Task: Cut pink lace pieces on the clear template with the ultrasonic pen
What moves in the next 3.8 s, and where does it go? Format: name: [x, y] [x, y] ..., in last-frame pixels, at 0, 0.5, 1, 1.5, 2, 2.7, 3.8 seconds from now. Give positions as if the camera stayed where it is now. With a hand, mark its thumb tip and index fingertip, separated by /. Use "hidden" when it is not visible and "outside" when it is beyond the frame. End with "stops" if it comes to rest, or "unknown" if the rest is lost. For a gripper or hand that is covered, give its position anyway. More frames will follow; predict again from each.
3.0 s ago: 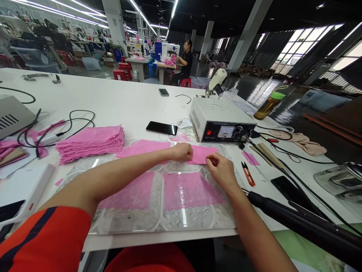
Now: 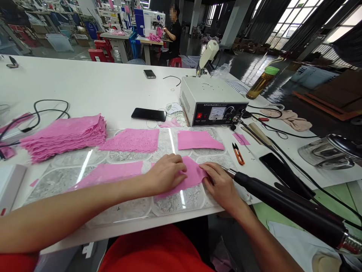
pink fabric piece: [188, 175] [172, 167] [170, 168] [183, 175] [176, 178] [174, 179] [172, 179]
left hand: [185, 176]/[184, 175] [197, 176]/[195, 181] [199, 176]/[198, 181] [166, 195]/[168, 194] [161, 192]/[161, 199] [161, 191]/[158, 198] [158, 195]/[158, 201]
right hand: [207, 175]/[197, 165] [207, 174]/[200, 164] [207, 174]/[200, 165] [207, 176]/[202, 167] [207, 179]/[202, 169] [168, 193]/[163, 194] [167, 192]/[163, 195]

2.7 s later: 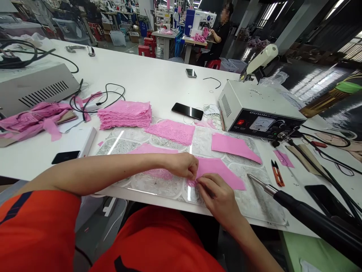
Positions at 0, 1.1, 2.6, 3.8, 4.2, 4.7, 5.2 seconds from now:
pink fabric piece: [217, 171] [214, 170] [213, 167] [197, 169] [197, 169] [197, 169] [208, 169]
pink fabric piece: hidden hidden hidden [148, 165] [156, 164] [152, 162] [152, 155]
left hand: [192, 179]/[189, 184] [190, 182]/[189, 186] [191, 168]/[193, 172] [148, 144]/[146, 149] [139, 155]/[146, 150] [132, 152]/[141, 148] [173, 172]/[186, 176]
right hand: [200, 183]/[196, 182] [198, 182]/[194, 183] [200, 175]/[197, 174] [145, 154]/[137, 155] [182, 158]/[181, 159] [178, 150]/[176, 153] [244, 183]/[238, 178]

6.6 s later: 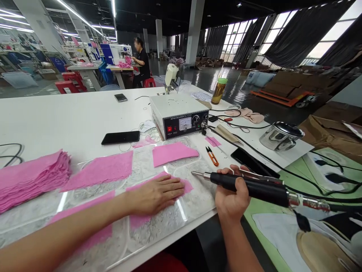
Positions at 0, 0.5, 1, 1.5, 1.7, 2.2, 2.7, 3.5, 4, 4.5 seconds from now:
black ultrasonic cutting pen: [252, 188] [259, 186] [244, 180] [240, 179] [240, 178] [238, 179] [238, 178] [234, 178] [228, 187] [167, 223]
left hand: [175, 203]/[188, 193] [176, 202]/[187, 192] [177, 202]/[187, 192] [178, 203]/[187, 192] [179, 203]/[187, 192] [181, 205]/[187, 193] [181, 204]/[189, 193] [183, 204]/[186, 196] [175, 195]/[187, 193] [119, 224]/[142, 216]
right hand: [238, 177]/[242, 168] [256, 185]/[248, 174] [251, 184]/[242, 173] [245, 184]/[238, 173] [249, 183]/[240, 172] [243, 183]/[237, 173] [245, 182]/[238, 172] [240, 182]/[235, 174] [246, 186]/[240, 174] [220, 205]/[211, 189]

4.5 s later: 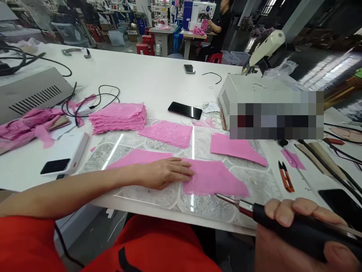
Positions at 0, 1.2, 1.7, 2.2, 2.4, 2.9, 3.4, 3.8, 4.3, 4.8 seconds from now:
black ultrasonic cutting pen: [311, 238] outside [343, 252] [295, 234] [276, 226] [265, 222] [252, 218] [238, 212] [229, 202] [226, 201]
left hand: [174, 178]/[192, 183] [176, 180]/[195, 187] [175, 184]/[191, 193] [176, 185]/[191, 193] [176, 185]/[191, 192] [176, 185]/[191, 193] [175, 181]/[192, 187] [149, 180]/[164, 178] [148, 192]/[162, 181] [148, 195]/[162, 182]
right hand: [335, 248]/[321, 220] outside unknown

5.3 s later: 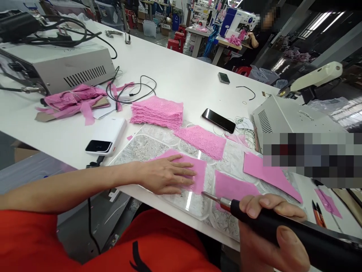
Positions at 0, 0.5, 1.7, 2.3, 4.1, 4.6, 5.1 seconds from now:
black ultrasonic cutting pen: [294, 236] [243, 207] [183, 186] [181, 183] [310, 232] [292, 224] [277, 218]
left hand: [179, 192]/[193, 186] [137, 162]/[157, 168] [138, 166]/[158, 169] [138, 166]/[158, 169] [162, 164]/[176, 159] [131, 173]/[148, 171] [137, 174]/[155, 172]
right hand: [280, 228]/[281, 214] [246, 209]/[247, 180] [166, 173]/[168, 161] [162, 171]/[166, 165] [288, 220]/[282, 200] unknown

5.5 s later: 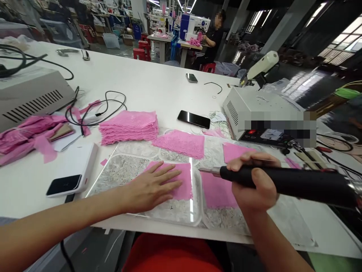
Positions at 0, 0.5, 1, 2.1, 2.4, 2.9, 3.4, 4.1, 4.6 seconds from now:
black ultrasonic cutting pen: [286, 181] [260, 162] [257, 163] [247, 161] [244, 160] [188, 151] [184, 149] [176, 158] [154, 168]
left hand: [170, 196]/[181, 183] [179, 201]/[191, 186] [179, 204]/[192, 189] [180, 212]/[192, 196] [178, 219]/[191, 197] [130, 222]/[138, 194] [126, 222]/[136, 198] [121, 231]/[132, 204] [120, 233]/[131, 206]
right hand: [252, 169]/[254, 160] [232, 155]/[233, 147] [231, 156]/[231, 148] [222, 155]/[225, 152] [222, 154]/[224, 148] [167, 148]/[171, 143] [166, 148]/[168, 144] [157, 157]/[160, 153] [136, 170]/[138, 163]

